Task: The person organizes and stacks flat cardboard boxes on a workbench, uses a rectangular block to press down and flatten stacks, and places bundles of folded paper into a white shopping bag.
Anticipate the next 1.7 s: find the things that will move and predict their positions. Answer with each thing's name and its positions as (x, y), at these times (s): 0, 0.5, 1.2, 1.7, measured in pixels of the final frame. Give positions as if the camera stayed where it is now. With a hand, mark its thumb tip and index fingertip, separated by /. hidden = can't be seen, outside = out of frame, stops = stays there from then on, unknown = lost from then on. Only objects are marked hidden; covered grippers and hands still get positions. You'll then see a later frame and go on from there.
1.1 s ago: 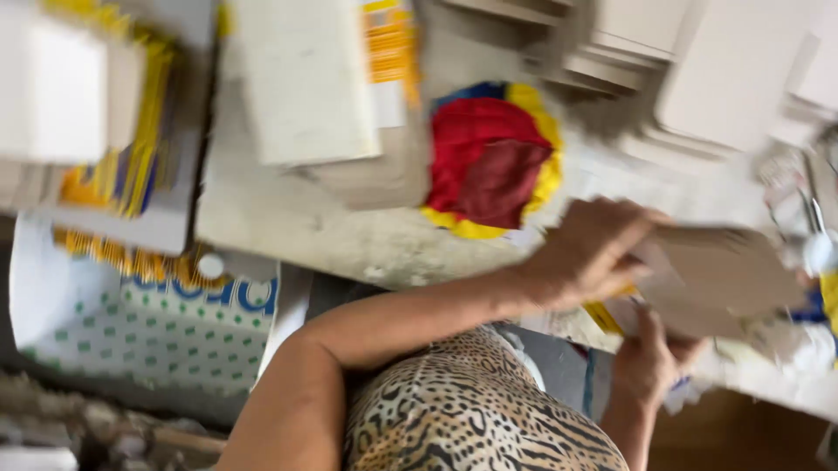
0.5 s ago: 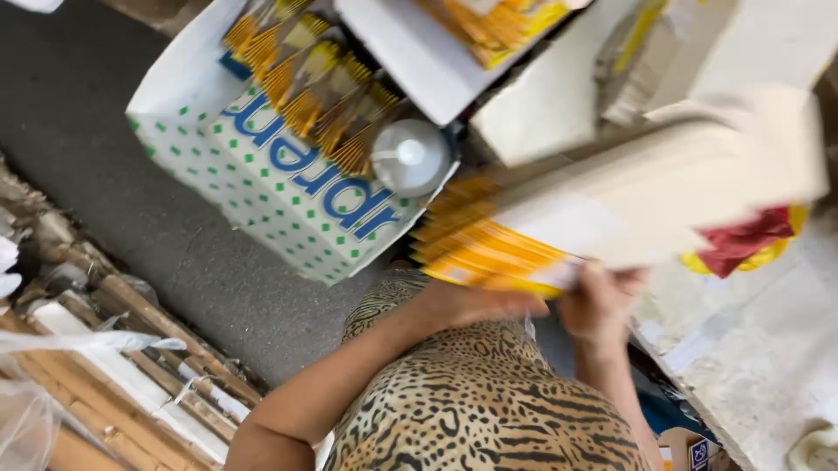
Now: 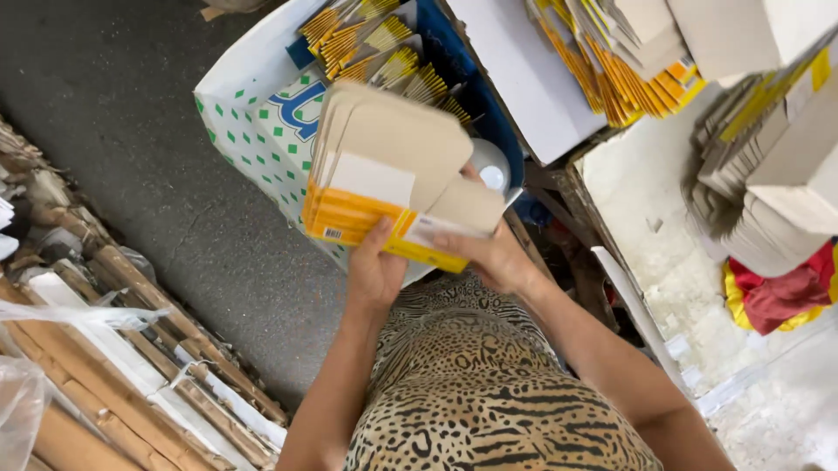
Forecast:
bundle of folded yellow and purple cartons: (397, 181) (419, 210) (420, 167) (419, 165)
left hand: (386, 223)/(376, 195) (408, 211)/(384, 179) (390, 198)/(384, 171) (398, 196)/(380, 164)
right hand: (437, 248)/(462, 166) (465, 228)/(420, 209) (435, 183)/(428, 188) (440, 197)/(434, 172)

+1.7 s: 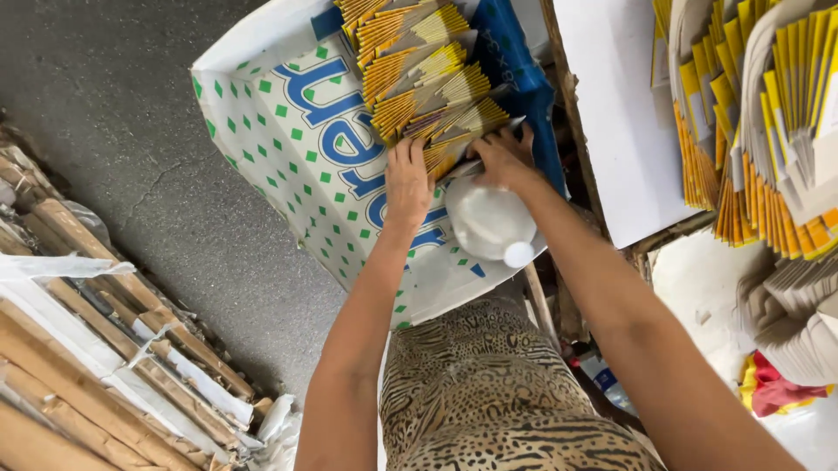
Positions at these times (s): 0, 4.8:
bundle of folded yellow and purple cartons: (461, 147) outside
left hand: (432, 177)/(421, 140) outside
right hand: (474, 185)/(473, 156) outside

